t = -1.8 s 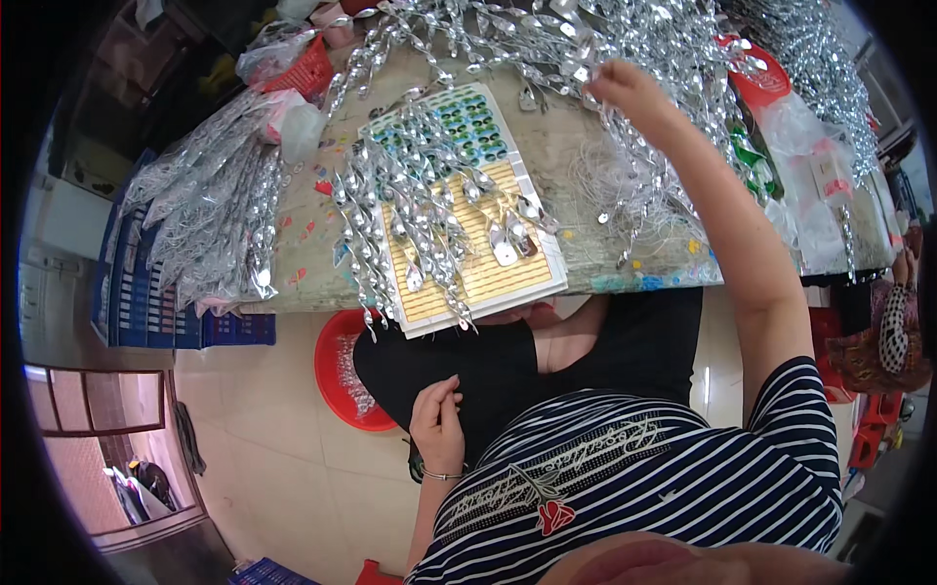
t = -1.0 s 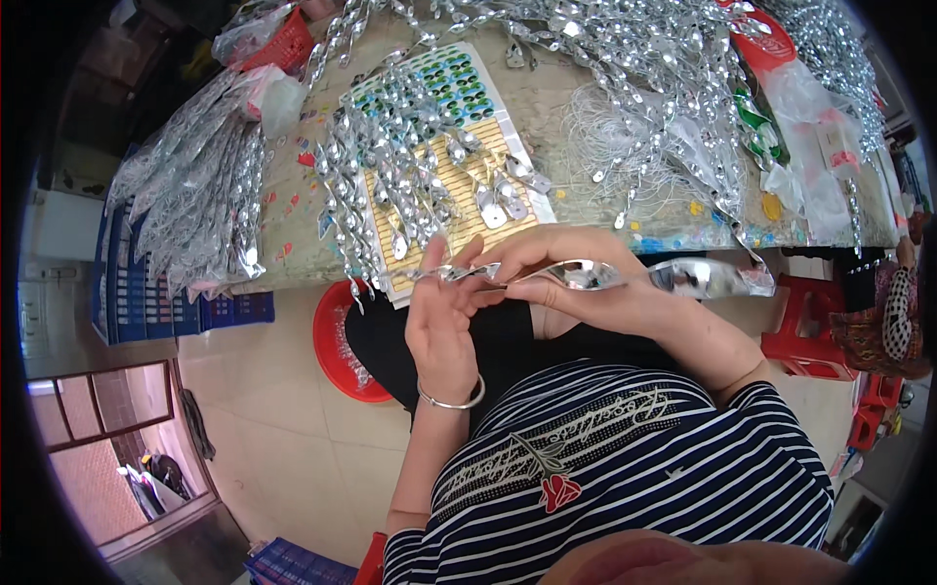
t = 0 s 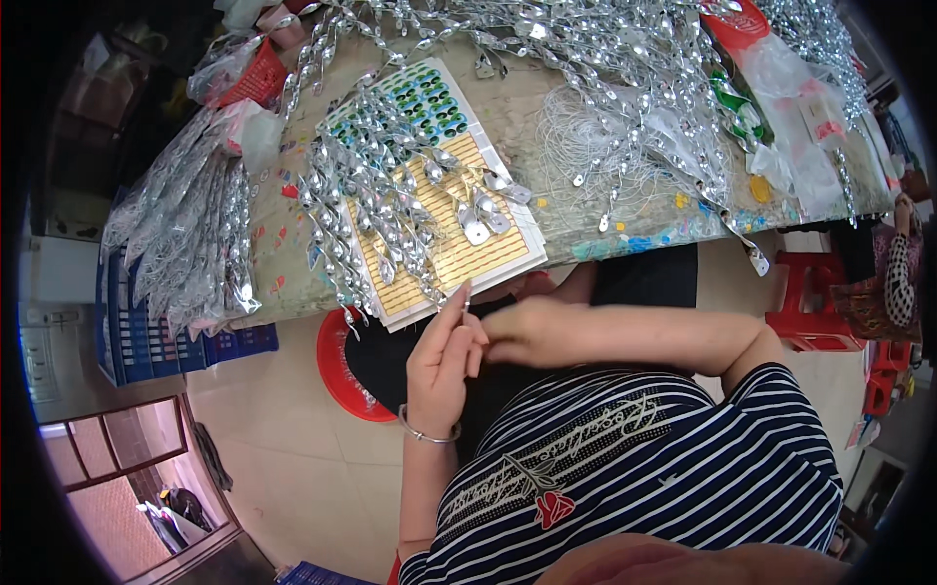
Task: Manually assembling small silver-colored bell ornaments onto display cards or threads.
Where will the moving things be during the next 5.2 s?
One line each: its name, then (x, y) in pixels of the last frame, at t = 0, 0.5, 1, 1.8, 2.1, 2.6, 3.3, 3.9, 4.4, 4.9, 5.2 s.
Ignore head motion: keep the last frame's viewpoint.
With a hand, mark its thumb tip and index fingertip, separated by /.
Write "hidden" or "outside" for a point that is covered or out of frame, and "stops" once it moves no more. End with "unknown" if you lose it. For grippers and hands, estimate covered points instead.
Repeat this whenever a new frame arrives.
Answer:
silver spiral ornament: (466, 313) (515, 357) (508, 355) (479, 360) (461, 369) (493, 358) (477, 345) (486, 347) (474, 344) stops
thin silver thread: hidden hidden (573, 86) (509, 348) (506, 348) (520, 348) (504, 339) (506, 354) (499, 338) (488, 335) (493, 329)
left hand: (470, 333)/(474, 294) (513, 369)/(525, 371) (505, 367)/(517, 369) (498, 369)/(503, 361) (479, 373)/(485, 368) (505, 366)/(506, 370) (494, 355)/(499, 353) (501, 357)/(504, 361) (488, 354)/(495, 346) (470, 355)/(471, 332) (473, 357)/(472, 332)
right hand: (495, 357)/(484, 345) (574, 84)/(586, 77) (576, 69)/(579, 70) (525, 343)/(528, 339) (543, 324)/(548, 326) (538, 346)/(526, 326) (529, 319)/(524, 323) (516, 356)/(512, 355) (517, 337)/(517, 339) (509, 334)/(512, 333) (514, 330)/(517, 325)

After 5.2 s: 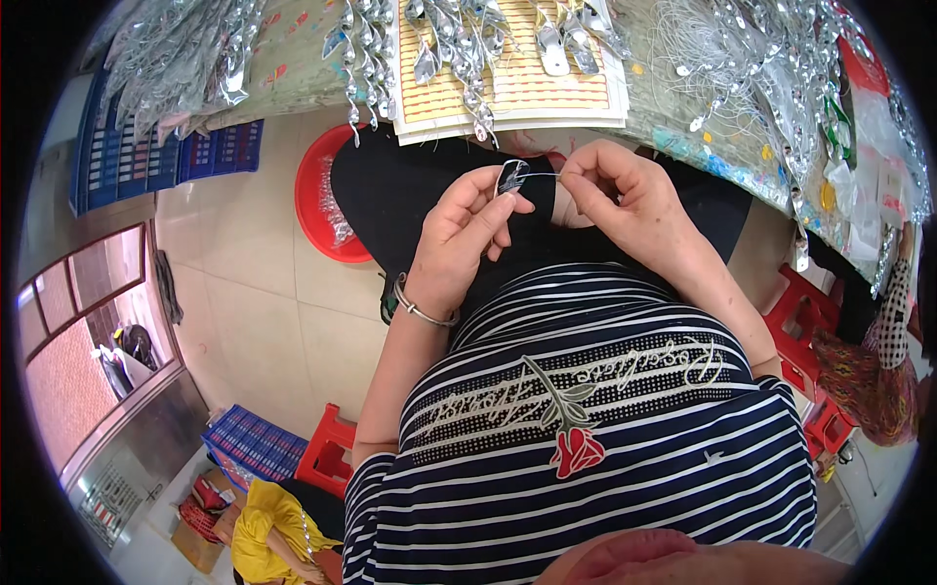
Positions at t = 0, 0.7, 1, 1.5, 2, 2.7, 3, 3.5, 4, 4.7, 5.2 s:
silver spiral ornament: (509, 180) (513, 183) (513, 183) (514, 185) (511, 182) (521, 186) (524, 187) (531, 205) (515, 232) (451, 272) (402, 303)
thin silver thread: (542, 174) (543, 182) (540, 183) (543, 177) (539, 179) (529, 176) (528, 173) (542, 187) (550, 192) (561, 199) (575, 178)
right hand: (569, 185)/(572, 182) (568, 186)/(568, 190) (567, 190)/(567, 194) (568, 184)/(570, 188) (564, 192)/(564, 188) (552, 192)/(554, 191) (549, 189)/(551, 188) (552, 176)/(543, 180) (551, 184)/(537, 189) (625, 184)/(619, 180) (606, 164)/(607, 163)

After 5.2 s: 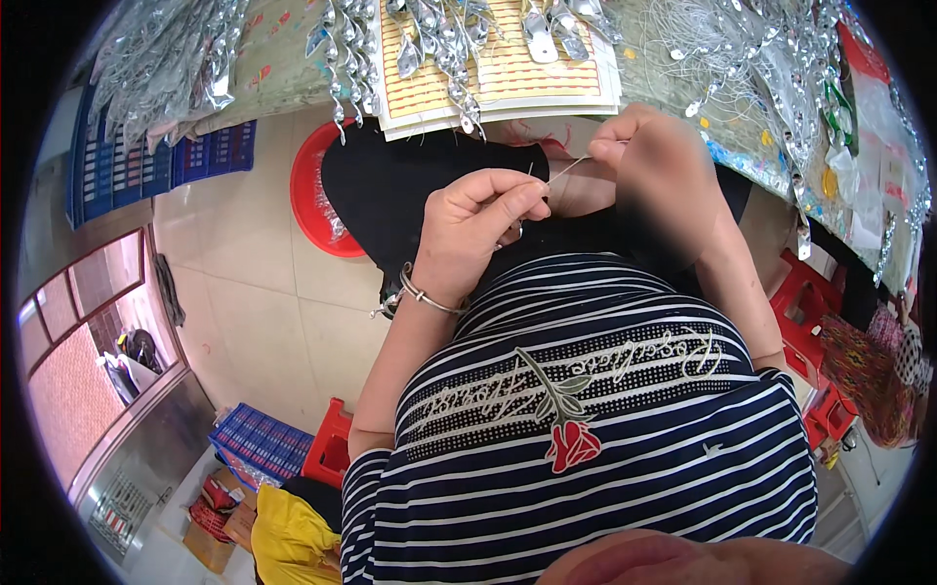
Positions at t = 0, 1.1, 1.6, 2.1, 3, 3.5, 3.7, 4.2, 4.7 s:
thin silver thread: (565, 168) (553, 167) (556, 172) (561, 183) (572, 157) (535, 156) (530, 159) (547, 169) (531, 163)
left hand: (530, 192)/(538, 187) (546, 187)/(555, 180) (547, 189)/(555, 182) (550, 194)/(557, 186) (530, 180)/(534, 170) (531, 174)/(541, 167) (527, 170)/(536, 163) (539, 181)/(544, 181) (529, 185)/(532, 178)
right hand: (597, 152)/(598, 152) (568, 156)/(555, 155) (567, 158)/(563, 161) (564, 163)/(561, 166) (623, 126)/(606, 149) (562, 188)/(553, 171) (555, 192)/(547, 180) (561, 157)/(562, 162) (563, 154)/(554, 154)

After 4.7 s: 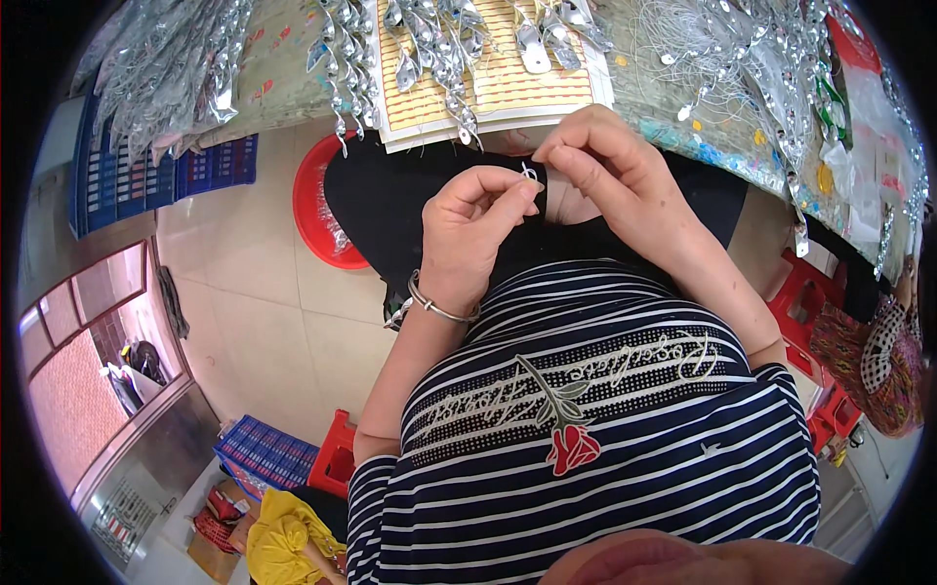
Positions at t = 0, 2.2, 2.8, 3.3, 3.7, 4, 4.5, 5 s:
silver spiral ornament: (401, 310) (400, 311) (404, 302) (535, 227) (410, 129) (350, 16) hidden hidden
thin silver thread: (529, 171) (541, 184) (622, 179) (646, 151) hidden hidden hidden hidden
left hand: (527, 193)/(531, 185) (537, 196)/(540, 189) (551, 235)/(559, 223) (504, 269)/(511, 248) (407, 174)/(415, 169) (355, 39)/(359, 33) (343, 118)/(357, 84) (413, 163)/(439, 144)
right hand: (559, 161)/(551, 161) (551, 185)/(554, 183) (727, 80)/(719, 75) (738, 71)/(728, 74) (686, 60)/(666, 55) (670, 82)/(649, 79) outside unknown

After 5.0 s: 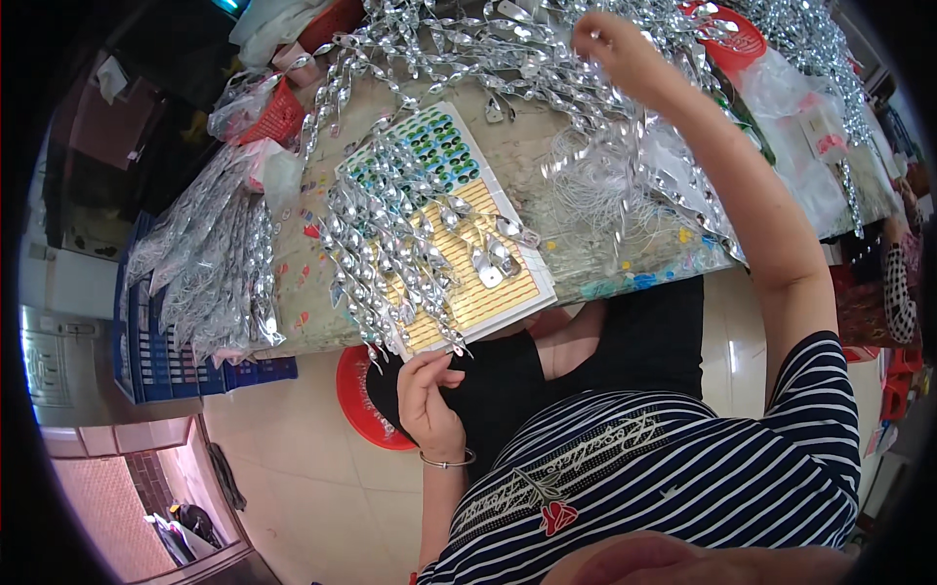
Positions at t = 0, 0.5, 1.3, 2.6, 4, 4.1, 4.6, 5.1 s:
silver spiral ornament: hidden (536, 70) (485, 345) (460, 377) (510, 364) (508, 357) (499, 351) (494, 353)
thin silver thread: hidden hidden hidden (508, 369) (507, 332) stops
left hand: (428, 375)/(443, 359) (447, 373)/(458, 356) (484, 362)/(493, 342) (490, 389)/(493, 386) (523, 386)/(525, 366) (516, 378)/(519, 352) (503, 376)/(501, 343) (500, 381)/(493, 346)
right hand: (575, 41)/(577, 39) outside (586, 105)/(569, 95) (533, 358)/(531, 369) (516, 325)/(514, 333) (515, 336)/(512, 343) (531, 344)/(527, 344) (529, 339)/(530, 338)

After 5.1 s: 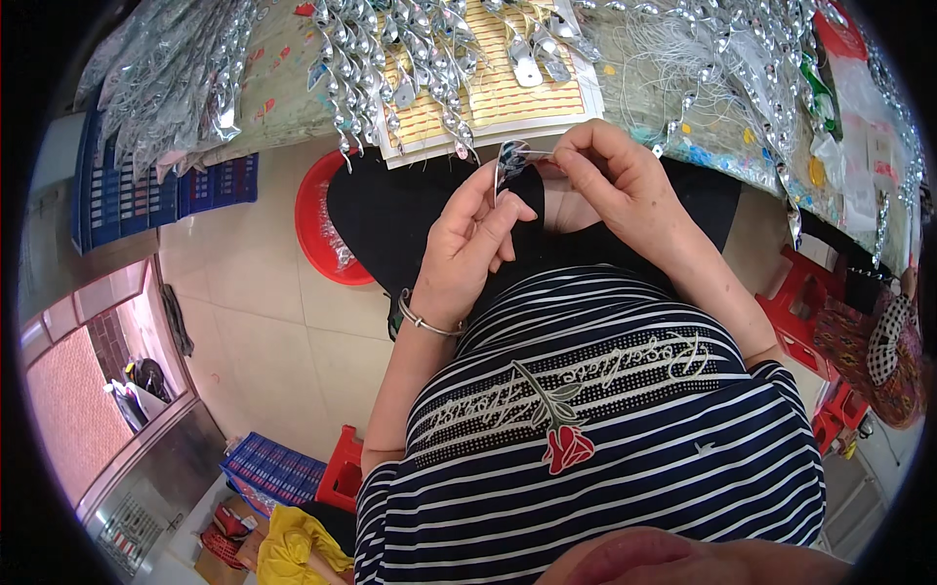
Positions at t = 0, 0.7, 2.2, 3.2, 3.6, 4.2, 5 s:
silver spiral ornament: (508, 168) (520, 194) (462, 250) (395, 303) stops
thin silver thread: (537, 152) (533, 158) (532, 206) (568, 169) (550, 161) (559, 185) (556, 171)
left hand: (511, 205)/(507, 161) (532, 226)/(521, 164) (467, 233)/(477, 224) (515, 200)/(527, 191) (535, 188)/(546, 182) (547, 202)/(557, 196) (544, 204)/(554, 198)
right hand: (564, 159)/(562, 161) (550, 176)/(555, 176) (606, 178)/(605, 176) (604, 146)/(603, 149) (591, 140)/(582, 135) (565, 167)/(549, 168) (573, 145)/(559, 145)

